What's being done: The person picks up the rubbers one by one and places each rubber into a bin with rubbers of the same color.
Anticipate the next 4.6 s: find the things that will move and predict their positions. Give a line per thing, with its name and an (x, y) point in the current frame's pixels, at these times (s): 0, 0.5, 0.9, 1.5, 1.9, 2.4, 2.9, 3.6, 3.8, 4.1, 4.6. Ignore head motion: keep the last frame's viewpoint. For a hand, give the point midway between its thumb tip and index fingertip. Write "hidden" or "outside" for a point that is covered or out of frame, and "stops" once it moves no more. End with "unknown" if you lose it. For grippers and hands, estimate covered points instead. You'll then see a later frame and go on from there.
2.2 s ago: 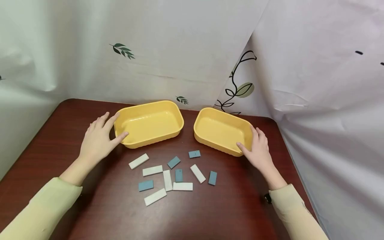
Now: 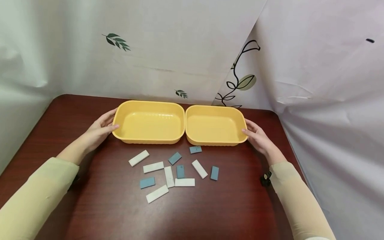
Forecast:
right hand: (240, 124) (240, 124) (241, 124) (250, 122) (238, 135) (222, 148) (212, 162) (211, 173) stops

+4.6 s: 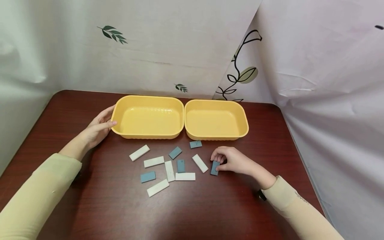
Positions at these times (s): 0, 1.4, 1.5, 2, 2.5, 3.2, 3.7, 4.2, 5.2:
blue rubber: (215, 168) (200, 153) (198, 151) (192, 146) (187, 142) (167, 126) (152, 122) (140, 120) (132, 122)
right hand: (211, 167) (195, 150) (194, 149) (188, 143) (183, 138) (162, 121) (147, 116) (133, 115) (125, 116)

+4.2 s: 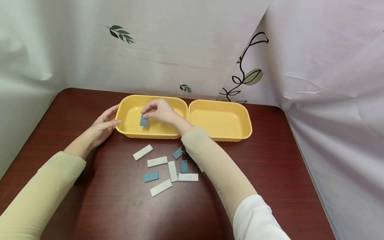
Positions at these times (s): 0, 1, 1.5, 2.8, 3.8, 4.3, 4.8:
blue rubber: (145, 119) (136, 121) stops
right hand: (138, 115) (129, 115) (131, 119) (130, 119) (143, 111) (165, 122) (183, 134)

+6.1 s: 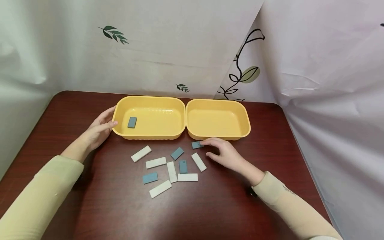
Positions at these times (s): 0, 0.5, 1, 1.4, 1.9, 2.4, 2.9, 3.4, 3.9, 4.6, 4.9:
blue rubber: (197, 145) (197, 145) (198, 145) (198, 149) (198, 151) (199, 152) (200, 156) (197, 152) (189, 149) (172, 138) (165, 133)
right hand: (200, 149) (196, 150) (195, 150) (195, 151) (195, 152) (195, 153) (195, 156) (194, 152) (185, 148) (168, 135) (160, 130)

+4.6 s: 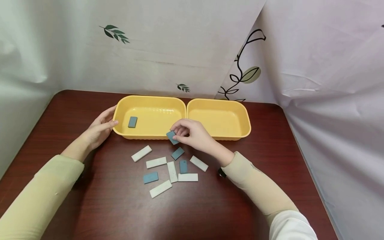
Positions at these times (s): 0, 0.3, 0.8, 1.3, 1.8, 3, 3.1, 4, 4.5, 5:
blue rubber: (173, 137) (166, 133) (155, 128) (148, 124) (143, 120) stops
right hand: (169, 135) (161, 130) (150, 125) (143, 120) (138, 116) (140, 114) (140, 115) (140, 117) (140, 118) (139, 120)

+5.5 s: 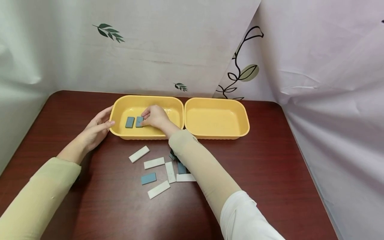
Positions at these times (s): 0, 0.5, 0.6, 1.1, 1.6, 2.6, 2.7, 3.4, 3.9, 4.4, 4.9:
right hand: (136, 121) (136, 121) (136, 121) (136, 119) (137, 116) (151, 138) (153, 141) (167, 156) (169, 155) stops

